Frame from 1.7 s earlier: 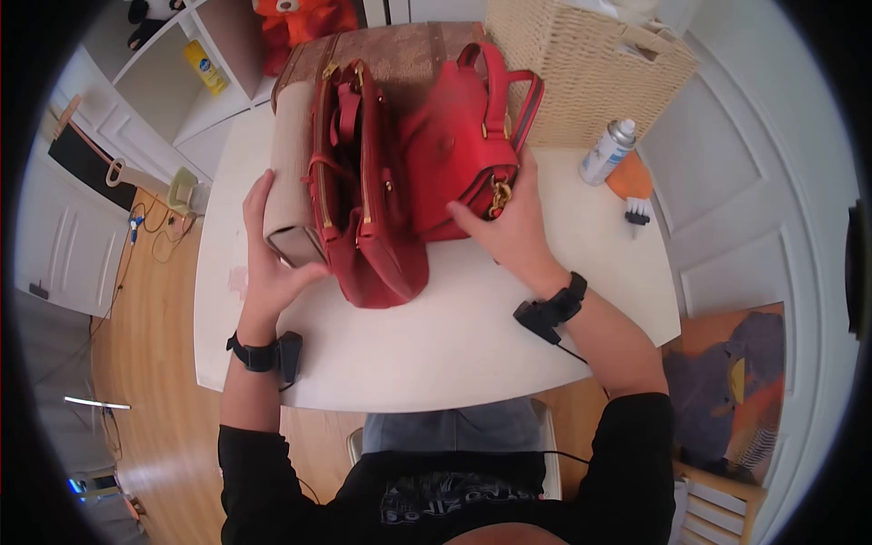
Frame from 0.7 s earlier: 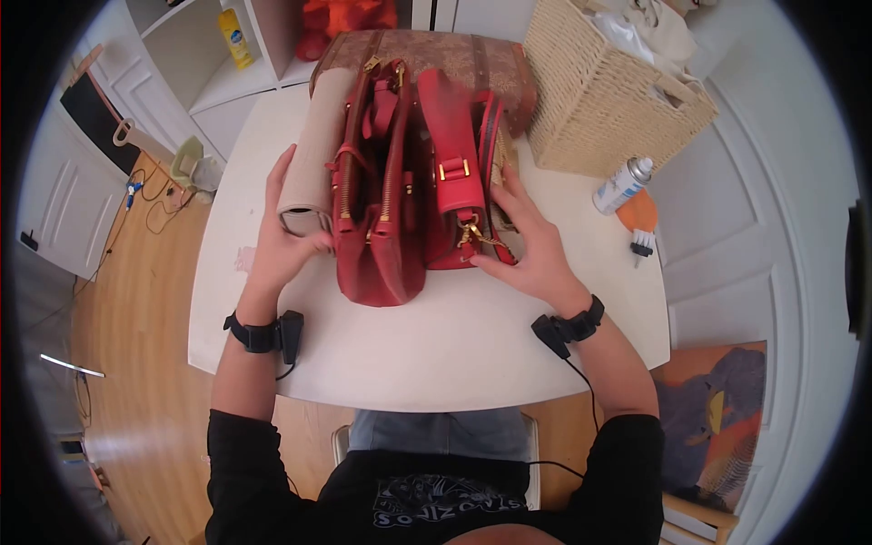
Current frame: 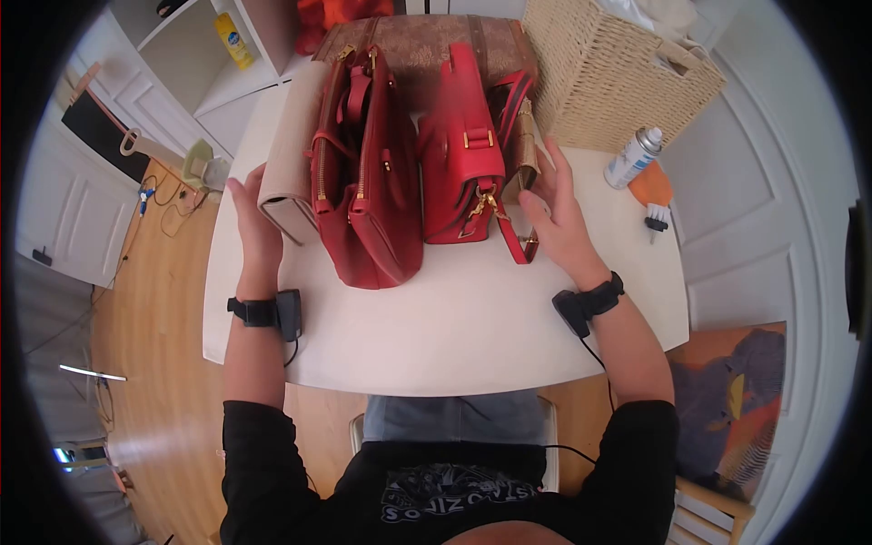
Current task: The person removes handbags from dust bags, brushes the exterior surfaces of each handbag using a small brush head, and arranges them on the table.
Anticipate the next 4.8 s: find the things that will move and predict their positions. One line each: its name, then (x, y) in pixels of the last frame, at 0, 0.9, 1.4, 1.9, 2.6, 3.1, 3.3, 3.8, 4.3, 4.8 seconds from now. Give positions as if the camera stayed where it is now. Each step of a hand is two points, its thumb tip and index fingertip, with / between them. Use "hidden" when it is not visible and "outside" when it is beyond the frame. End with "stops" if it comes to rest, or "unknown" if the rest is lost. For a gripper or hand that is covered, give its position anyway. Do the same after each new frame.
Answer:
left hand: (230, 177)/(271, 156) (274, 184)/(288, 172) (278, 184)/(287, 170) (281, 182)/(288, 170) (278, 184)/(286, 170) (281, 185)/(286, 170) (284, 185)/(288, 169) (285, 184)/(289, 170) (284, 185)/(286, 168) (281, 189)/(289, 178)
right hand: (522, 194)/(552, 139) (514, 199)/(529, 164) (517, 204)/(529, 172) (522, 201)/(529, 182) (537, 199)/(548, 185) (490, 204)/(491, 181) (495, 202)/(493, 188) (487, 225)/(491, 210) (479, 231)/(494, 227) (511, 246)/(521, 243)

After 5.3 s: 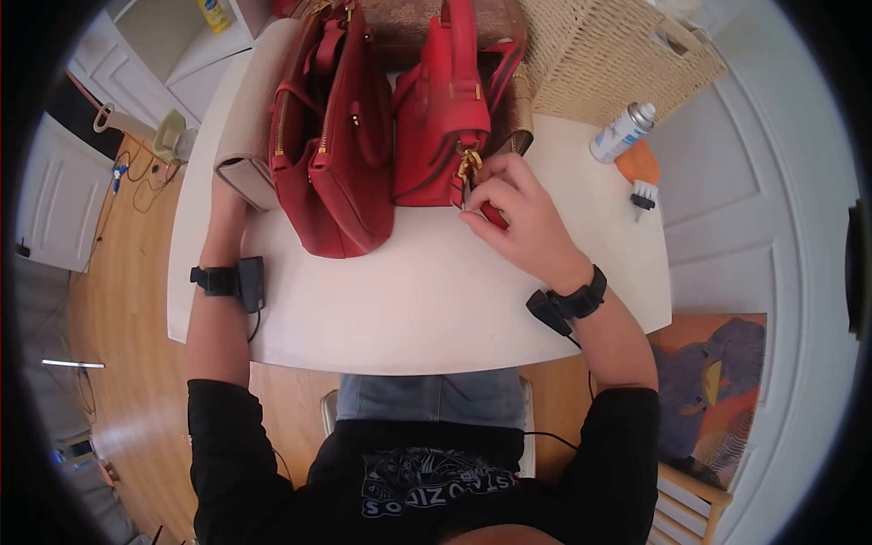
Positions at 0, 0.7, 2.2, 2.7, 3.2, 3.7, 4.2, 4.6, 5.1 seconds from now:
gold clutch with chain: (515, 112) (515, 112) (515, 112) (515, 112) (532, 115) stops
right hand: (474, 213)/(486, 209) (507, 180)/(500, 162) (493, 179)/(495, 133) (555, 146)/(565, 122) (544, 150)/(552, 122) (487, 200)/(488, 173) (535, 160)/(537, 149) (537, 156)/(541, 165) (505, 187)/(495, 185)

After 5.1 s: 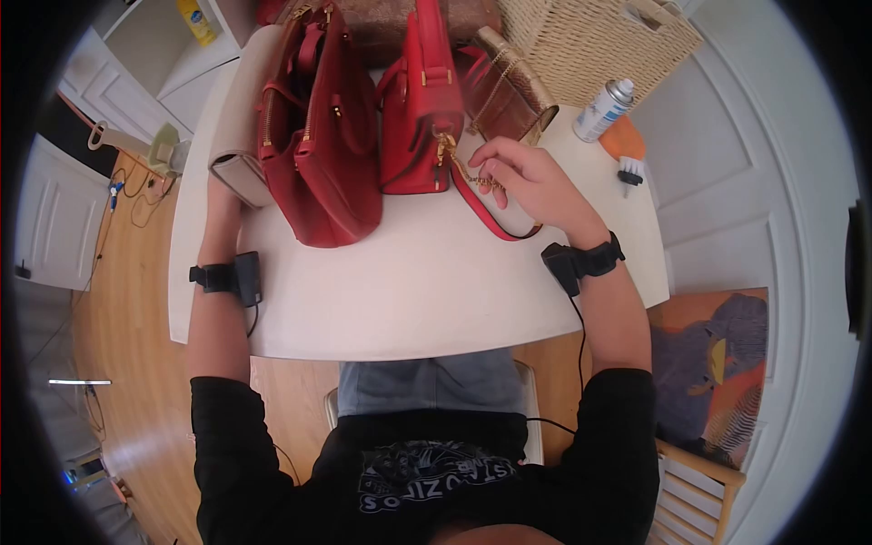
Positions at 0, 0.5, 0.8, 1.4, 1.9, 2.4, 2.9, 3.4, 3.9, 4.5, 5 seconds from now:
gold clutch with chain: (512, 90) (512, 90) (512, 90) (512, 90) (512, 90) (493, 104) (491, 109) (491, 109) (491, 109) (491, 109) (532, 93)
right hand: (485, 165)/(476, 165) (483, 196)/(470, 175) (490, 197)/(467, 177) (513, 192)/(491, 176) (590, 107)/(601, 91) (486, 159)/(512, 130) (644, 111)/(659, 104) (592, 109)/(633, 97) (584, 101)/(619, 87) (538, 115)/(577, 91) (547, 113)/(560, 112)

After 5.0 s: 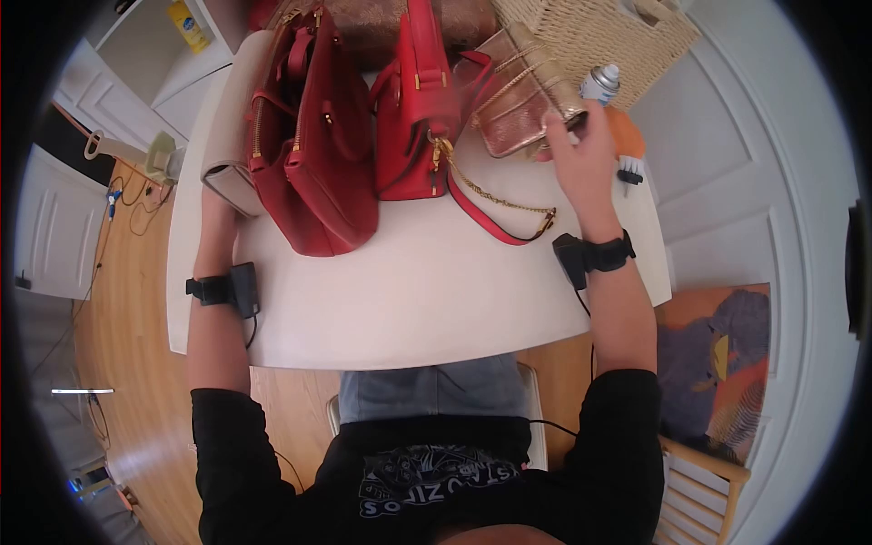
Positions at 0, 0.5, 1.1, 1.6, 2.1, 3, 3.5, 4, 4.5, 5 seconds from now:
beige clutch bag: (233, 123) (237, 131) (236, 148) (232, 127) (231, 124) (232, 139) stops
gold clutch with chain: (529, 93) (606, 112) (436, 250) (440, 265) stops
round orange pad: (625, 134) (625, 134) (625, 134) (625, 134) (612, 132) (629, 142) (642, 137) (631, 112) (597, 127) (659, 144)
left hand: (233, 162)/(233, 148) (227, 165)/(233, 151) (234, 162)/(241, 150) (228, 165)/(235, 154) (249, 168)/(240, 148) (208, 168)/(204, 154) (182, 257)/(147, 210) (315, 238)/(274, 176) (382, 205)/(328, 167) (375, 197)/(325, 186)
right hand: (545, 114)/(557, 112) (686, 152)/(685, 123) (508, 254)/(491, 214) (665, 114)/(667, 112) (629, 133)/(634, 127) (658, 136)/(646, 128) (669, 136)/(658, 128) (663, 109)/(653, 101) (621, 104)/(611, 96) (676, 147)/(670, 142)

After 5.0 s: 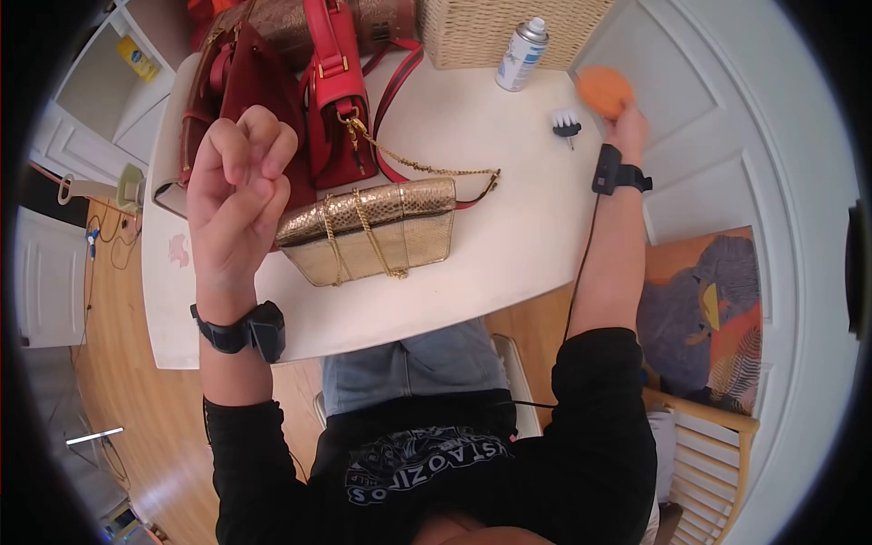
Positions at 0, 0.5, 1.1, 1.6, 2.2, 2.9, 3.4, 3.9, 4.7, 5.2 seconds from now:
round orange pad: (604, 91) (533, 91) stops
small black brush head with white bristles: (565, 124) (561, 127) (402, 180) (272, 267) (245, 277) (264, 248) (247, 234) (264, 247) (279, 204) (281, 228)
left hand: (268, 181)/(228, 181) (258, 219)/(224, 188) (258, 248)/(221, 206) (273, 257)/(224, 226) (277, 254)/(230, 227) (275, 242)/(229, 214) (269, 241)/(223, 217) (275, 241)/(223, 213) (268, 239)/(218, 208) (283, 259)/(228, 247)
right hand: (626, 93)/(621, 90) (566, 123)/(579, 126) (444, 179)/(454, 124) (352, 260)/(307, 206) (338, 257)/(288, 206) (348, 232)/(295, 196) (349, 204)/(315, 177) (349, 232)/(301, 219) (362, 187)/(330, 150) (358, 219)/(329, 209)

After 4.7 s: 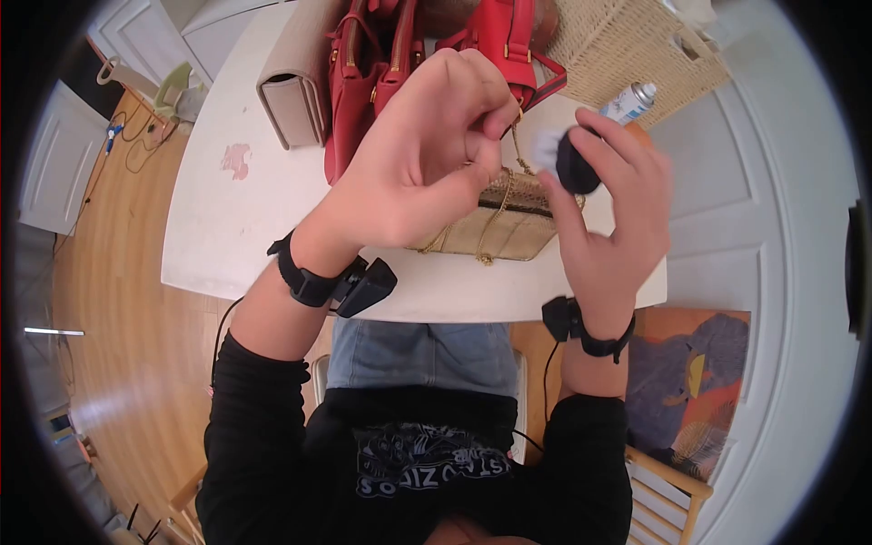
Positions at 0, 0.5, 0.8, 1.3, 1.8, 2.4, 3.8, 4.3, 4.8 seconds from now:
small black brush head with white bristles: (568, 158) (573, 182) (566, 174) (565, 172) (555, 163) (563, 160) (560, 156) (558, 150) (556, 150)
left hand: (476, 178)/(459, 120) (482, 205)/(478, 166) (480, 205)/(467, 144) (479, 196)/(469, 149) (474, 188)/(469, 146) (474, 189)/(468, 145) (474, 180)/(470, 143) (477, 181)/(473, 144) (478, 183)/(464, 136)
right hand: (552, 173)/(576, 134) (549, 198)/(546, 180) (522, 195)/(524, 182) (515, 185)/(523, 173) (509, 176)/(519, 163) (511, 174)/(523, 164) (511, 163)/(518, 154) stops

